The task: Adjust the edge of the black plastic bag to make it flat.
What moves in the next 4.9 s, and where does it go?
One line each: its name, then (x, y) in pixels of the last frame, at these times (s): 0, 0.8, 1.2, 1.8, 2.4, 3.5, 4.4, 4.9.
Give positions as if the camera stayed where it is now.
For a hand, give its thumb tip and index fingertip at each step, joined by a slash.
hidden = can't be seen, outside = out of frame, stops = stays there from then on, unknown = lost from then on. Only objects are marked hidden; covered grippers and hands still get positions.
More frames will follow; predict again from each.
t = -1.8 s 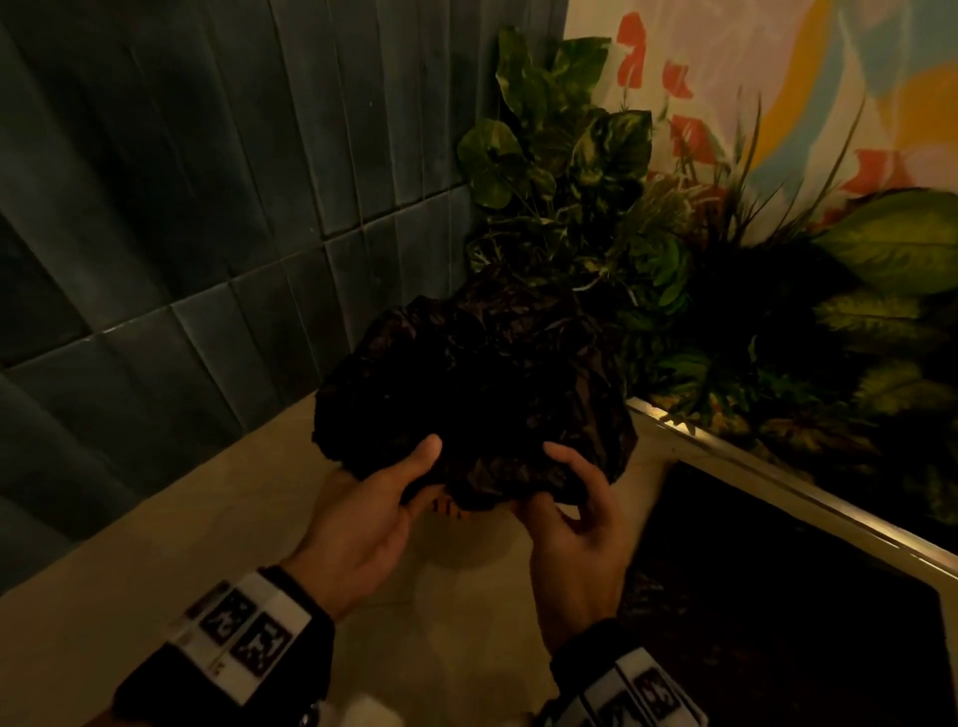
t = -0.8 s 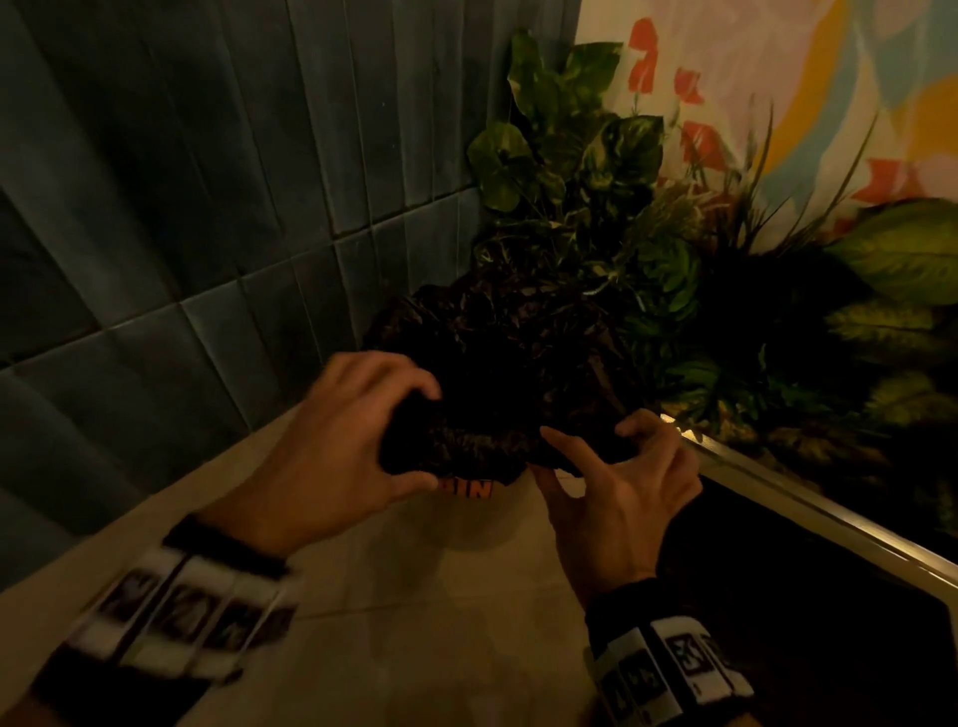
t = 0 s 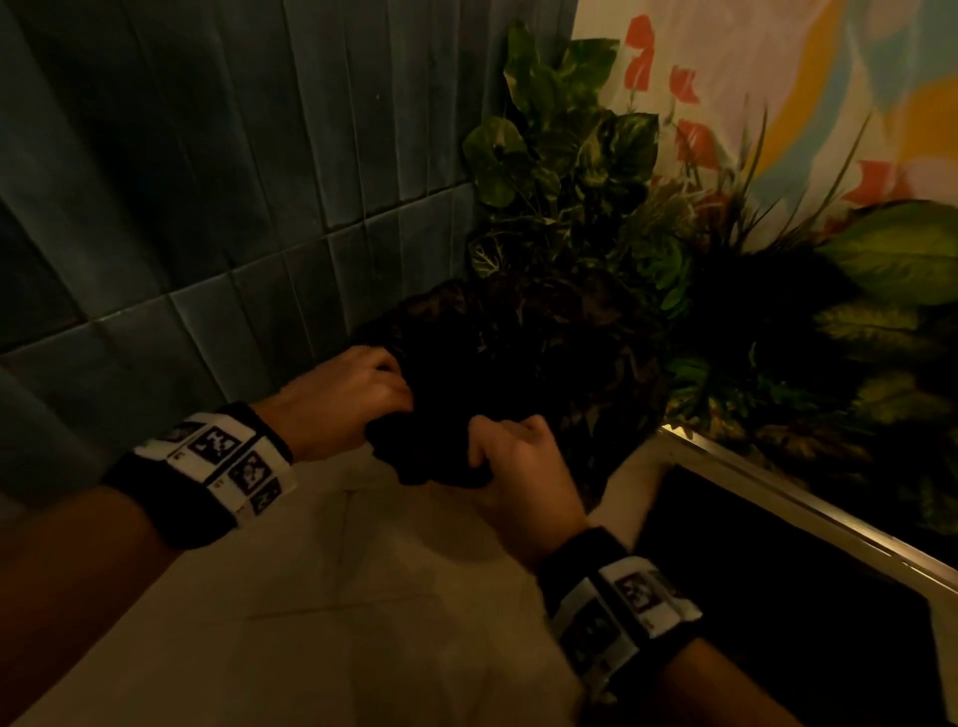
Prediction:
trash bin lined with black plastic bag: (506, 387) (496, 419) (500, 417) (504, 416) (503, 421) (497, 410) stops
left hand: (389, 430)/(407, 427) (321, 456)/(319, 397) (378, 473)/(388, 448) (389, 484)/(397, 463) (390, 489)/(395, 449) (372, 472)/(381, 446) (383, 450)/(393, 424) (382, 454)/(371, 428)
right hand: (446, 472)/(475, 467) (442, 462)/(437, 453) (433, 535)/(433, 547) (480, 484)/(468, 463) (478, 522)/(483, 480) (449, 503)/(455, 444) (468, 469)/(457, 463) (460, 490)/(473, 465)

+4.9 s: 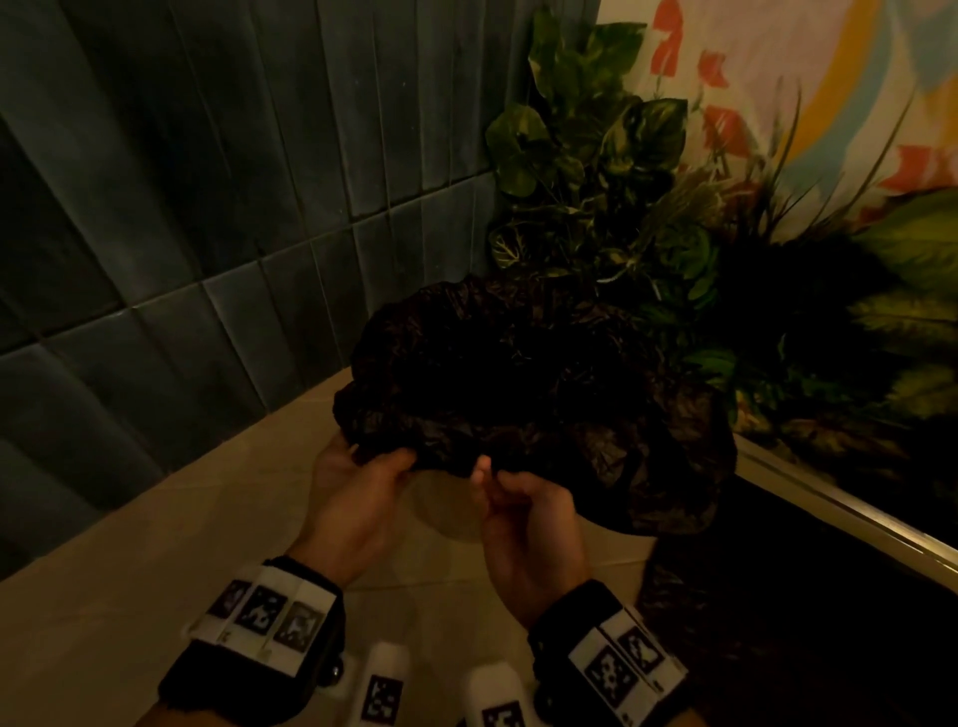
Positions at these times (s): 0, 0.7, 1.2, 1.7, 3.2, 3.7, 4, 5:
trash bin lined with black plastic bag: (533, 397) (547, 385) (537, 379) (530, 384) (503, 403) (495, 397) (494, 389) (489, 385)
left hand: (414, 440)/(401, 414) (428, 443)/(460, 433) (430, 434)/(431, 443) (364, 397)/(403, 390) (464, 483)/(479, 451) (442, 479)/(453, 454) (459, 467)/(468, 442) (405, 442)/(389, 441)
right hand: (491, 475)/(505, 451) (480, 475)/(502, 498) (465, 437)/(484, 424) (482, 452)/(495, 456) (500, 460)/(510, 475) (489, 498)/(487, 459) (471, 495)/(468, 452) (479, 488)/(479, 453)

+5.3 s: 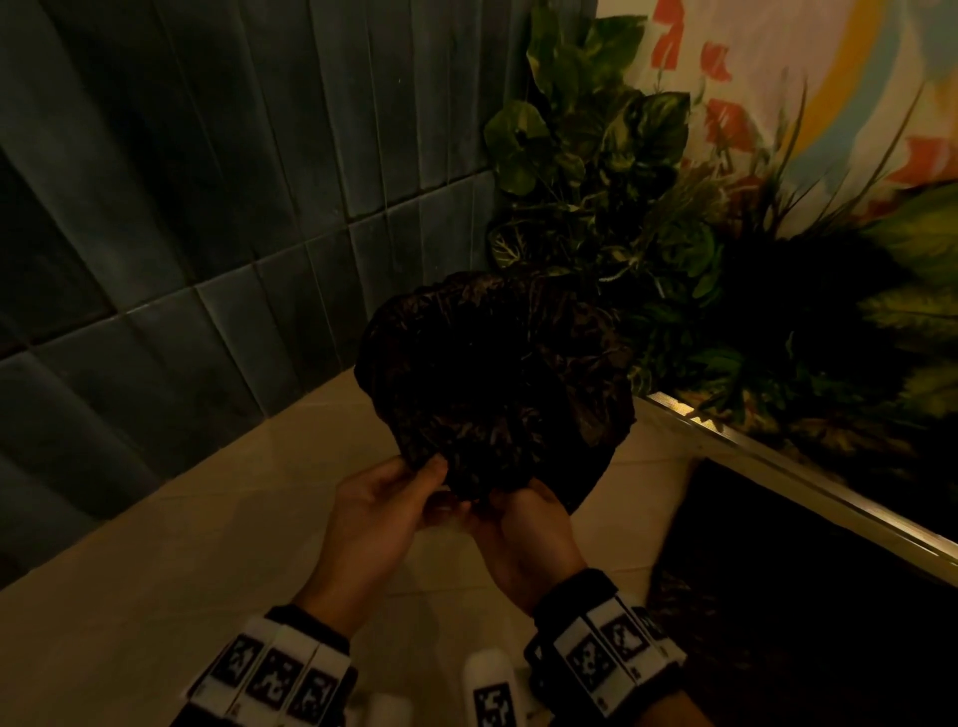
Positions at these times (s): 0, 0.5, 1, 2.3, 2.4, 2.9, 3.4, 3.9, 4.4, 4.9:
trash bin lined with black plastic bag: (495, 390) (500, 386) (500, 381) (524, 371) (520, 375) (492, 407) (483, 422) (479, 425) (482, 419) (476, 404)
left hand: (442, 458)/(457, 452) (448, 469)/(471, 447) (411, 448)/(416, 428) (428, 339)/(414, 342) (425, 342)/(412, 339) (414, 341)/(400, 354) (432, 467)/(416, 454) (412, 458)/(413, 432) (439, 474)/(449, 468) (444, 491)/(454, 465)
right hand: (475, 495)/(466, 446) (476, 468)/(475, 475) (470, 464)/(473, 445) (461, 404)/(461, 399) (452, 404)/(451, 396) (405, 434)/(395, 420) (501, 487)/(508, 593) (571, 483)/(560, 454) (563, 472)/(537, 484) (523, 487)/(510, 456)

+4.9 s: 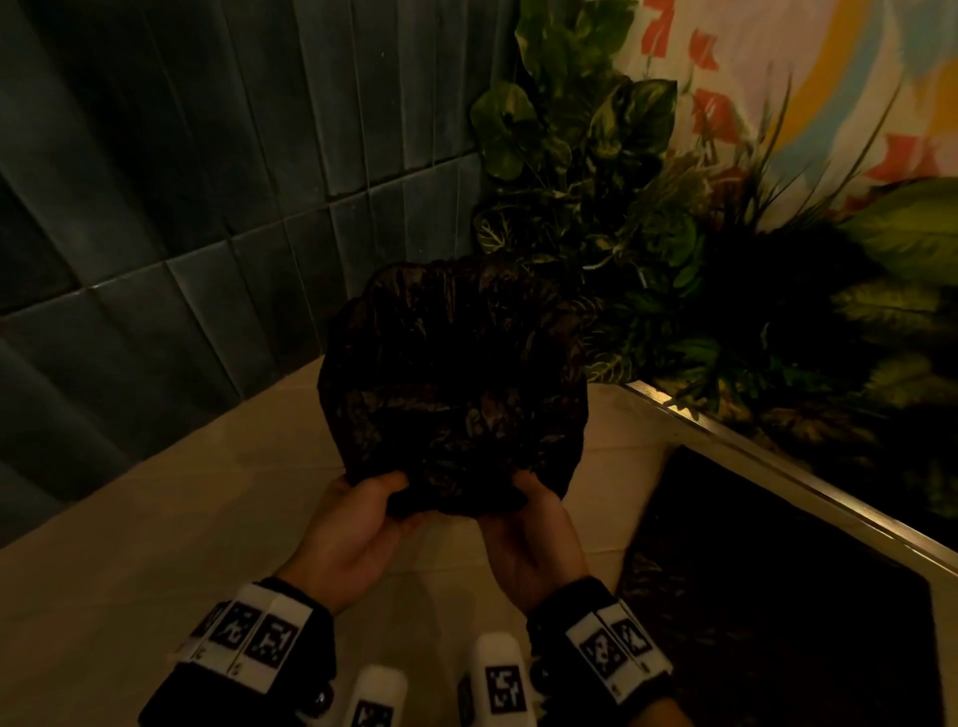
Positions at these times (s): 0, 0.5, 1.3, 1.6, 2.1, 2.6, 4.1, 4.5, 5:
trash bin lined with black plastic bag: (455, 387) (452, 389) (444, 374) (446, 368) (454, 364) (459, 363) (462, 350) (471, 353) (457, 344)
left hand: (420, 473)/(432, 447) (423, 478)/(437, 428) (408, 464)/(395, 436) (413, 424)/(415, 410) (415, 457)/(437, 438) (398, 390)/(398, 384) (403, 378)/(419, 372) (410, 388)/(366, 335) (468, 419)/(480, 399)
right hand: (500, 470)/(488, 440) (499, 467)/(483, 459) (464, 465)/(462, 433) (465, 477)/(464, 436) (464, 433)/(458, 413) (451, 454)/(454, 411) (457, 413)/(456, 393) (519, 425)/(595, 401) (513, 402)/(515, 396)

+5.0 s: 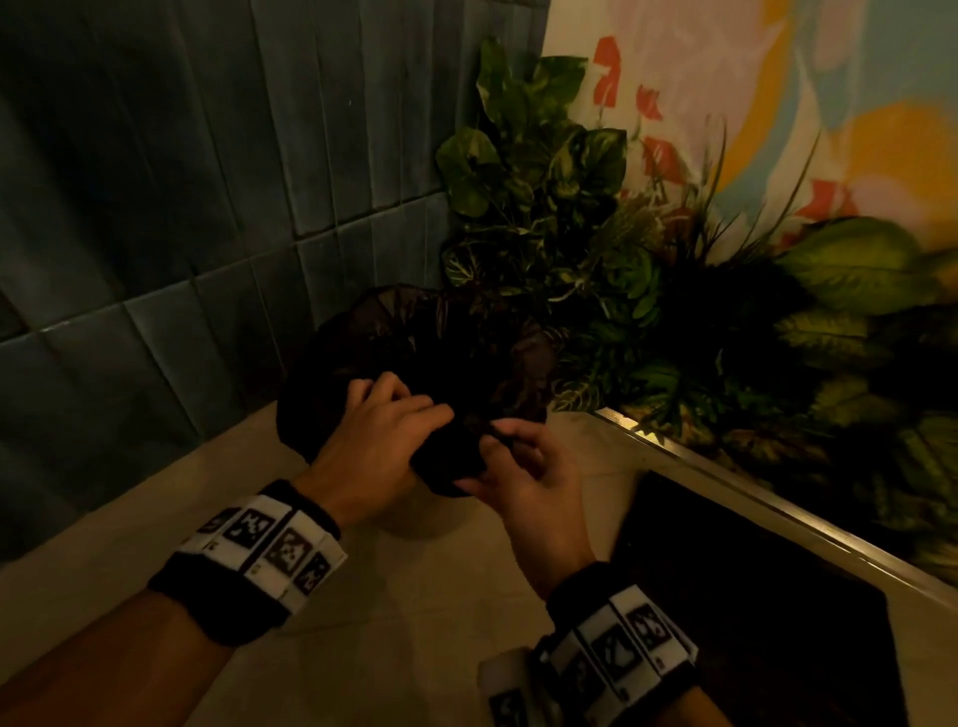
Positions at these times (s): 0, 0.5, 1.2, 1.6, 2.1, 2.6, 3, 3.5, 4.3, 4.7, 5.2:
trash bin lined with black plastic bag: (425, 381) (424, 389) (436, 389) (446, 370) (454, 371) (457, 367) (455, 353) (454, 342) (435, 202) (447, 186) (432, 229)
left hand: (437, 455)/(449, 434) (355, 450)/(343, 399) (393, 422)/(394, 422) (399, 421)/(415, 399) (411, 412)/(428, 401) (425, 444)/(443, 405) (448, 433)/(401, 411) (438, 320)/(386, 336) (354, 191)/(344, 196) (372, 175)/(350, 164) (361, 216)/(356, 209)
right hand: (482, 437)/(484, 431) (461, 427)/(448, 448) (455, 460)/(452, 459) (468, 443)/(465, 428) (474, 466)/(475, 425) (483, 460)/(486, 447) (472, 376)/(496, 397) (483, 357)/(483, 395) (540, 206)/(553, 212) (517, 199)/(513, 212) (480, 253)/(484, 255)

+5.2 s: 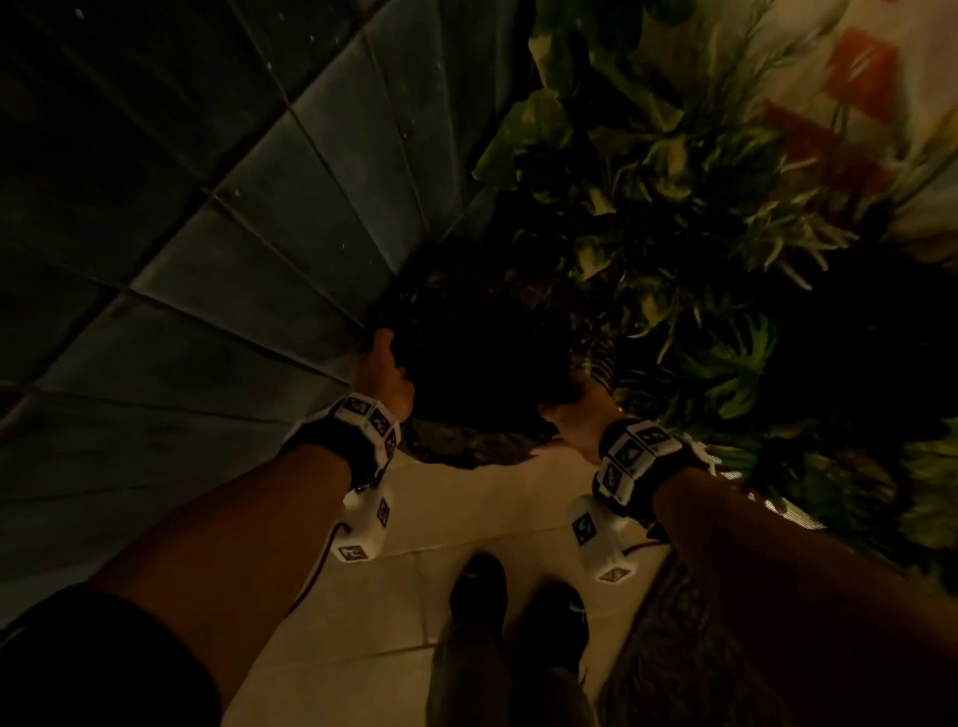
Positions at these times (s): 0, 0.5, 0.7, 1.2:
trash bin lined with black plastic bag: (479, 360) (476, 357) (475, 364) (467, 375)
left hand: (395, 373)/(385, 332) (390, 352)/(391, 313) (388, 366)/(392, 318) (373, 370)/(366, 337)
right hand: (538, 411)/(543, 373) (509, 421)/(514, 392) (507, 432)/(510, 398) (493, 441)/(503, 440)

